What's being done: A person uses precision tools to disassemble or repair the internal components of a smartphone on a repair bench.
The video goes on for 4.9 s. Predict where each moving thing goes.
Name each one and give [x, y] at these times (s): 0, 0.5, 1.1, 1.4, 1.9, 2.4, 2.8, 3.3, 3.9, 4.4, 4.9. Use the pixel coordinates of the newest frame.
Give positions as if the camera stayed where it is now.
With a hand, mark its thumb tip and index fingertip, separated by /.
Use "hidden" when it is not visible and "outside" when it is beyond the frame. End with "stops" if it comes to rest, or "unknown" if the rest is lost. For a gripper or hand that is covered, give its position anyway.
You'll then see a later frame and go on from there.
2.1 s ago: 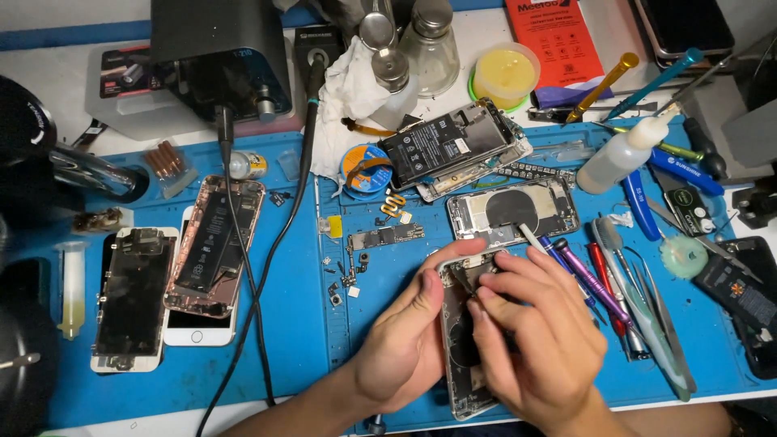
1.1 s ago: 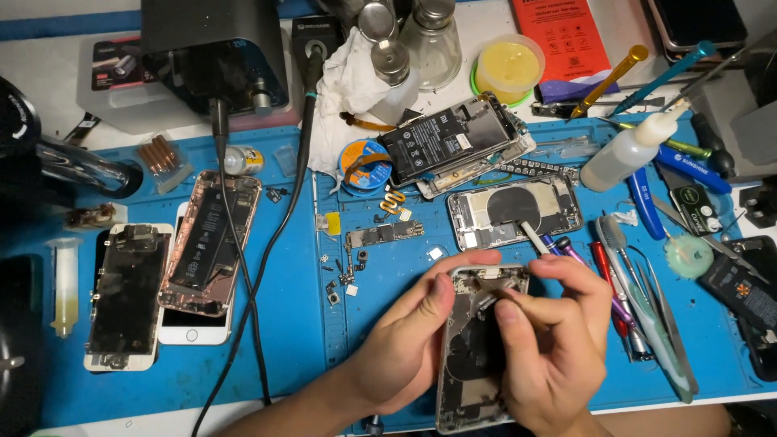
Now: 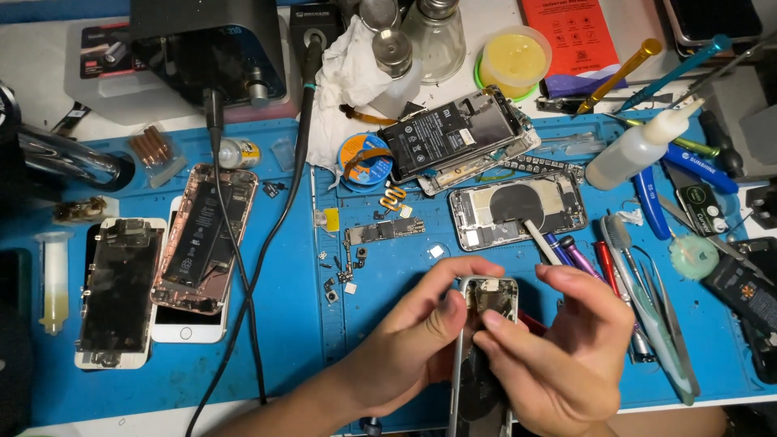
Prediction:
opened silver smartphone housing: [483, 364] [462, 356] [456, 344] [462, 356] [459, 368] [462, 383] [464, 377] [466, 376] [457, 374] [454, 378] [451, 380]
white-handled precision craft knife: [552, 259] [552, 259] [578, 269] [577, 272] [582, 275] [609, 325] [601, 324] [593, 320] [580, 323] [583, 331] [585, 334]
left hand: [459, 295]/[499, 278] [452, 269]/[498, 267] [446, 255]/[488, 265] [444, 258]/[499, 268] [442, 260]/[510, 277] [465, 280]/[529, 299] [462, 274]/[518, 305] [460, 273]/[516, 306] [458, 271]/[515, 295] [458, 273]/[518, 295] [462, 276]/[522, 298]
right hand: [485, 329]/[498, 316] [473, 333]/[471, 305] [596, 299]/[597, 285] [579, 296]/[589, 277] [591, 293]/[597, 286] [548, 323]/[569, 312] [536, 321]/[556, 311] [534, 316]/[553, 309] [521, 317]/[537, 309] [522, 324]/[538, 318] [525, 327]/[542, 319]

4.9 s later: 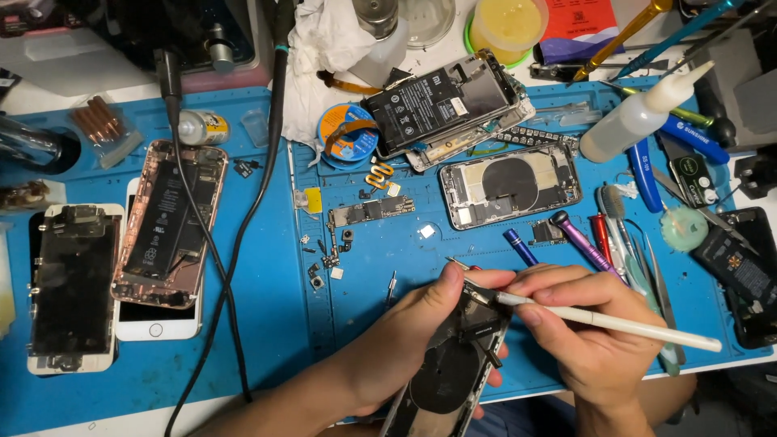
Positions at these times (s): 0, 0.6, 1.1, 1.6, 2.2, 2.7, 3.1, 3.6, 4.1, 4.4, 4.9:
white-handled precision craft knife: [595, 319] [595, 320] [596, 334] [599, 338] [603, 333] [596, 340] [595, 331] [602, 318] [602, 326] [598, 326] [603, 300]
left hand: [460, 259]/[519, 279] [464, 262]/[513, 277] [476, 287]/[512, 277] [482, 291]/[509, 279] [482, 305]/[505, 280] [490, 304]/[510, 288] [487, 302]/[510, 288] [488, 305]/[507, 290] [487, 300]/[505, 284] [479, 308]/[505, 294] [489, 313]/[517, 301]
right hand: [525, 310]/[542, 301] [522, 307]/[538, 301] [520, 311]/[538, 308] [522, 316]/[539, 312] [523, 317]/[543, 310] [518, 316]/[539, 318] [519, 318]/[548, 312] [539, 313]/[561, 305] [529, 311]/[547, 307] [523, 312]/[546, 310] [539, 301]/[564, 296]

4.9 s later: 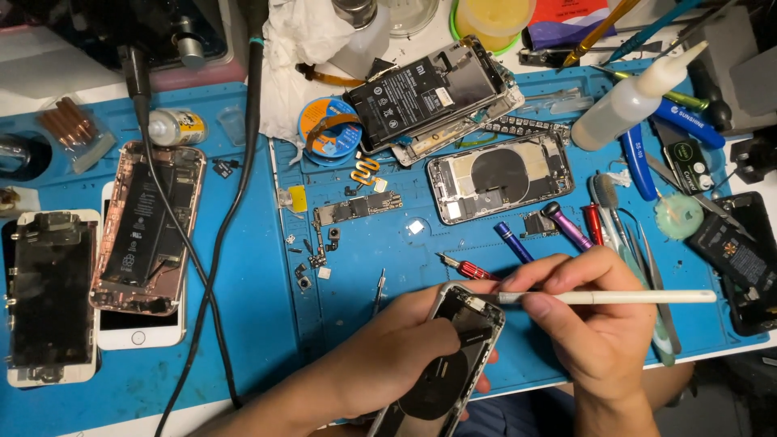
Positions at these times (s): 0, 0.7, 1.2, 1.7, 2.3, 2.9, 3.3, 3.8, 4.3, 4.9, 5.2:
white-handled precision craft knife: [597, 297] [601, 308] [602, 329] [599, 281] [583, 254] [587, 259] [589, 259] [602, 258] [609, 260] [614, 271] [612, 269]
left hand: [479, 314]/[510, 299] [472, 313]/[503, 290] [473, 324]/[487, 291] [456, 297]/[443, 278] [468, 295]/[497, 326] [468, 297]/[488, 310] [481, 309]/[510, 320] [473, 296]/[495, 318] [465, 291]/[475, 303] [446, 288]/[444, 275] [446, 288]/[446, 277]
right hand: [532, 299]/[557, 294] [535, 305]/[558, 297] [524, 311]/[549, 306] [541, 286]/[558, 258] [538, 277]/[547, 253] [548, 279]/[551, 253] [549, 280]/[552, 255] [568, 273]/[570, 254] [563, 274]/[568, 257] [551, 280]/[564, 267] [556, 281]/[567, 266]

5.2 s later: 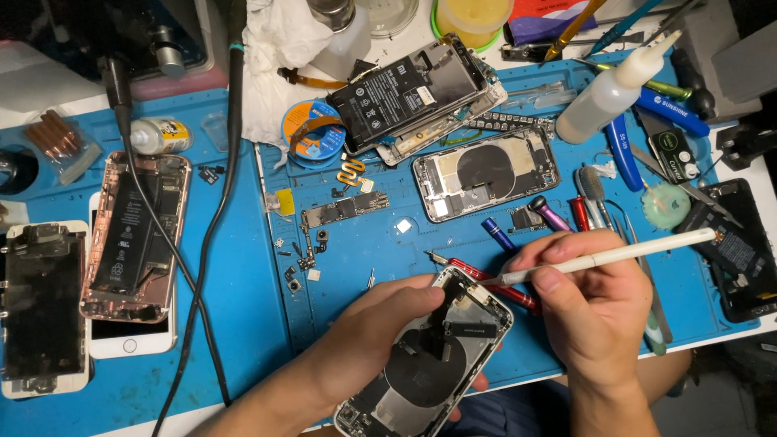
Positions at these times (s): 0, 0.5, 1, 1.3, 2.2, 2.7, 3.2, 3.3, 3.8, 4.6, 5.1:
opened silver smartphone housing: [425, 356] [424, 355] [425, 356] [425, 355] [420, 372] stops
white-handled precision craft knife: [595, 260] [595, 257] [594, 258] [594, 259] [588, 307] [584, 317] stops
left hand: [433, 284]/[437, 274] [429, 284]/[436, 277] [433, 286]/[437, 276] [434, 285]/[438, 276] [444, 281]/[453, 321] [448, 285]/[452, 323] [448, 293]/[470, 320] [451, 306]/[467, 325] [449, 304]/[463, 330] [450, 304]/[462, 331] [448, 301]/[457, 330]
right hand: [541, 274]/[552, 259] [543, 270]/[552, 257] [540, 270]/[550, 257] [541, 270]/[552, 259] [536, 318]/[552, 297] [529, 326]/[550, 311] stops

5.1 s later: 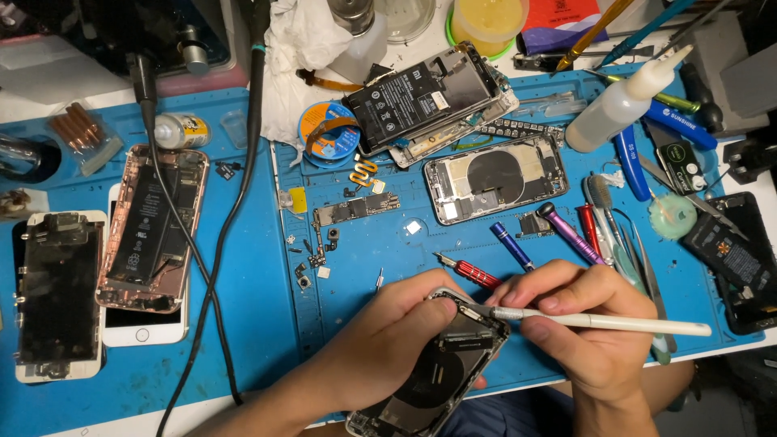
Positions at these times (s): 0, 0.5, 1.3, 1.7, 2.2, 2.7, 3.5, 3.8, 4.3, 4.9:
white-handled precision craft knife: [586, 320] [586, 323] [581, 331] [576, 333] [578, 333] [584, 337] [571, 346] [571, 346] [577, 342] [583, 334]
left hand: [456, 299]/[464, 328] [453, 295]/[457, 327] [451, 295]/[465, 321] [448, 292]/[461, 321] [456, 302]/[475, 324] [456, 299]/[479, 317] [453, 294]/[480, 306] [458, 291]/[484, 305] [459, 295]/[482, 315] [465, 305]/[486, 329]
right hand: [531, 325]/[552, 313] [523, 325]/[547, 311] [514, 328]/[543, 319] [510, 331]/[543, 324] [515, 336]/[544, 320] [520, 334]/[545, 323] [497, 329]/[527, 329] [498, 330]/[528, 331] [507, 330]/[529, 325] [514, 329]/[538, 325]

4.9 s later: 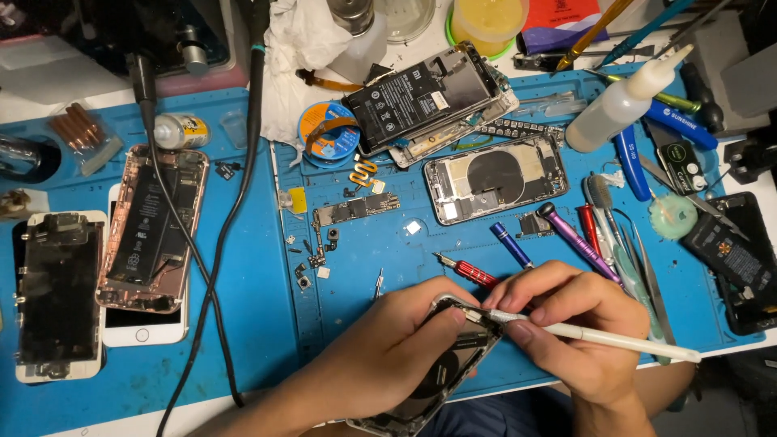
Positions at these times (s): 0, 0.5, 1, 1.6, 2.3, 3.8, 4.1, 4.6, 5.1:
white-handled precision craft knife: [582, 334] [583, 333] [583, 328] [586, 332] [580, 330] [594, 310] [583, 316] stops
left hand: [463, 304]/[485, 328] [462, 306]/[480, 331] [467, 312]/[481, 337] [469, 310]/[483, 335] [467, 308]/[476, 337] [468, 302]/[486, 319] [460, 296]/[483, 311] stops
right hand: [513, 329]/[537, 324] [512, 330]/[536, 325] [517, 330]/[541, 325] [516, 332]/[539, 326] [509, 329]/[535, 326] [536, 305]/[559, 300] [523, 307]/[546, 309] stops

